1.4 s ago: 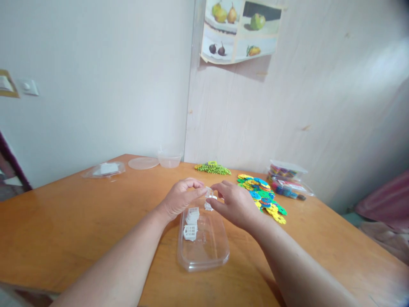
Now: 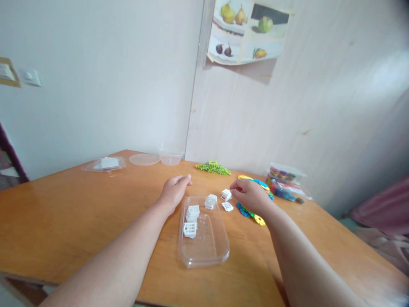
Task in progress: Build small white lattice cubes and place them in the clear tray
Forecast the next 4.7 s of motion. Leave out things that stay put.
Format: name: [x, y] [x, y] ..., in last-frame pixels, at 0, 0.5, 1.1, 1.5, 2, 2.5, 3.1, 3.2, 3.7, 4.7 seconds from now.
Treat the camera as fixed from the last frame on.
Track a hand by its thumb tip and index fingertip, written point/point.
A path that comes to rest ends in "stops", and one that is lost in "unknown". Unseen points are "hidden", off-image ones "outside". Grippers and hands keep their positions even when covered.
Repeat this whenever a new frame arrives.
white lattice piece: [228, 206] [226, 205] [215, 187] [205, 188] [202, 190] [195, 213] [203, 191] [203, 190] [203, 193] [191, 228]
left hand: [191, 176]/[191, 185] [192, 177]/[192, 186] [203, 182]/[205, 187] [205, 185]/[212, 190] [202, 184]/[207, 185] [197, 179]/[200, 188] [203, 185]/[204, 191] [202, 184]/[203, 191] [203, 187]/[200, 192] [195, 179]/[193, 187]
right hand: [233, 192]/[232, 194] [230, 209]/[225, 203] [217, 193]/[215, 185] [207, 196]/[204, 187] [208, 198]/[205, 185] [204, 217]/[200, 209] [207, 193]/[206, 199] [208, 192]/[206, 199] [205, 199]/[206, 190] [196, 238]/[193, 224]

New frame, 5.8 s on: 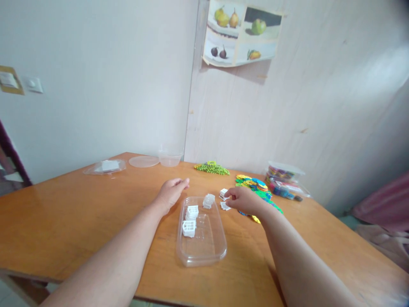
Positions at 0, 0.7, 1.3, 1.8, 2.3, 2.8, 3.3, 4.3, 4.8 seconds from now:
white lattice piece: [225, 206] [224, 198] [203, 188] [200, 191] [191, 213] [189, 225] stops
white lattice piece: hidden hidden hidden hidden hidden hidden [226, 206] [225, 205] [218, 193]
left hand: [191, 179]/[189, 188] [192, 180]/[191, 187] [200, 186]/[203, 191] [199, 186]/[201, 188] [190, 177]/[193, 184] [191, 178]/[193, 185] [190, 178]/[191, 186] [192, 180]/[192, 187] [195, 182]/[195, 187]
right hand: [230, 203]/[226, 199] [225, 203]/[225, 199] [207, 195]/[206, 185] [203, 197]/[204, 188] [199, 218]/[196, 209] [198, 217]/[196, 207] [230, 206]/[226, 200] [228, 208]/[229, 205] [218, 197]/[218, 194]

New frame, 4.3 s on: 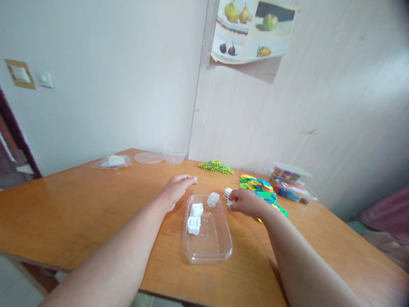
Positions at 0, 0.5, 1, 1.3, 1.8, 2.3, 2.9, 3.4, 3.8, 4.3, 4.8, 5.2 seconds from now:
white lattice piece: [229, 204] [223, 191] [210, 186] [207, 187] [203, 198] [195, 220] stops
white lattice piece: hidden hidden hidden hidden hidden hidden [231, 205] [229, 206] [226, 188] [207, 190] stops
left hand: [197, 178]/[197, 184] [200, 179]/[200, 184] [205, 185]/[206, 190] [204, 186]/[206, 190] [202, 186]/[204, 193] [198, 180]/[198, 187] [197, 180]/[198, 185] [198, 181]/[198, 185] [202, 183]/[202, 188] stops
right hand: [232, 207]/[233, 204] [223, 195]/[223, 192] [214, 186]/[218, 189] [211, 195]/[209, 185] [209, 206]/[208, 198] [202, 225]/[200, 214] [235, 204]/[234, 203] [231, 210]/[230, 205] [225, 191]/[224, 186] [210, 196]/[210, 189] stops

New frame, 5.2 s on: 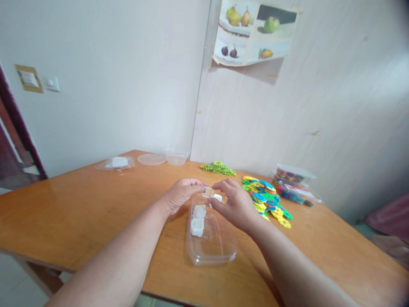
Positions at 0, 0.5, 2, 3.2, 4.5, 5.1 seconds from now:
white lattice piece: [208, 193] [199, 221] [198, 223] [198, 223] hidden hidden
white lattice piece: hidden hidden [234, 210] [210, 188] [198, 222] [198, 223]
right hand: [213, 199]/[213, 191] [207, 225]/[202, 215] [234, 206]/[237, 206] [216, 193]/[215, 196] [205, 226]/[201, 217] [240, 205]/[240, 207]

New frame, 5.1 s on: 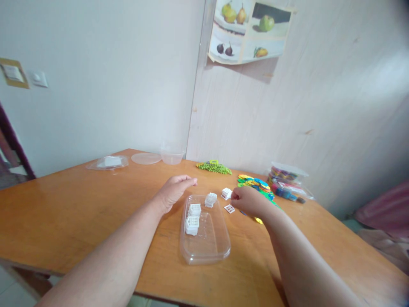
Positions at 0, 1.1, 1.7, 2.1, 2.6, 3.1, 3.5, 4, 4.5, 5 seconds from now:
clear plastic tray: [204, 229] [204, 229] [204, 229] [204, 229] [204, 229] [204, 229] [204, 229] [204, 229] [205, 230] [196, 221]
white lattice piece: [229, 208] [213, 188] [203, 188] [201, 190] [198, 205] [193, 218] [188, 211] stops
left hand: [197, 179]/[197, 186] [201, 183]/[201, 187] [203, 185]/[204, 191] [198, 187]/[201, 192] [196, 181]/[198, 187] [194, 183]/[196, 186] [190, 183]/[190, 188] [196, 184]/[194, 191] [196, 196]/[196, 197] [187, 191]/[187, 192]
right hand: [235, 203]/[235, 205] [215, 189]/[217, 187] [207, 194]/[204, 192] [208, 197]/[205, 185] [203, 211]/[203, 203] [201, 210]/[202, 206] [224, 191]/[221, 191] [221, 192]/[218, 189] [220, 190]/[217, 187] [215, 196]/[214, 191]

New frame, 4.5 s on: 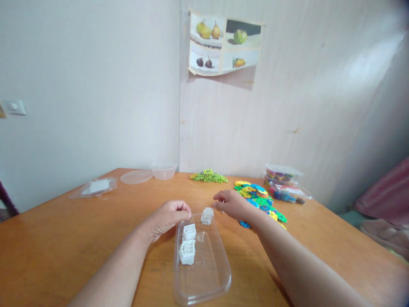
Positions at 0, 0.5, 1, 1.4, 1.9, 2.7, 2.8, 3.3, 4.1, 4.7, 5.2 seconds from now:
clear plastic tray: [202, 258] [191, 248] stops
white arched lattice piece: [208, 211] [208, 211] [207, 212] [208, 212] [209, 209] [193, 230] [193, 232] [193, 240] stops
white arched lattice piece: hidden hidden hidden hidden hidden hidden hidden [203, 219] [208, 213] [194, 219] [189, 213]
left hand: [191, 216]/[191, 217] [181, 211]/[181, 212] [180, 211]/[181, 213] [181, 209]/[182, 211] [183, 207]/[182, 209] [184, 208]/[185, 209] [184, 208]/[185, 209] [183, 209]/[185, 209] [183, 209]/[185, 210] [184, 207]/[186, 207] [184, 204]/[187, 205]
right hand: [216, 205]/[214, 201] [211, 212]/[210, 206] [210, 216]/[215, 213] [211, 217]/[215, 213] [212, 211]/[212, 208] [198, 235]/[194, 227] [198, 236]/[193, 229] [201, 214]/[200, 212] [212, 215]/[211, 209] [198, 224]/[194, 217] [192, 217]/[189, 208]

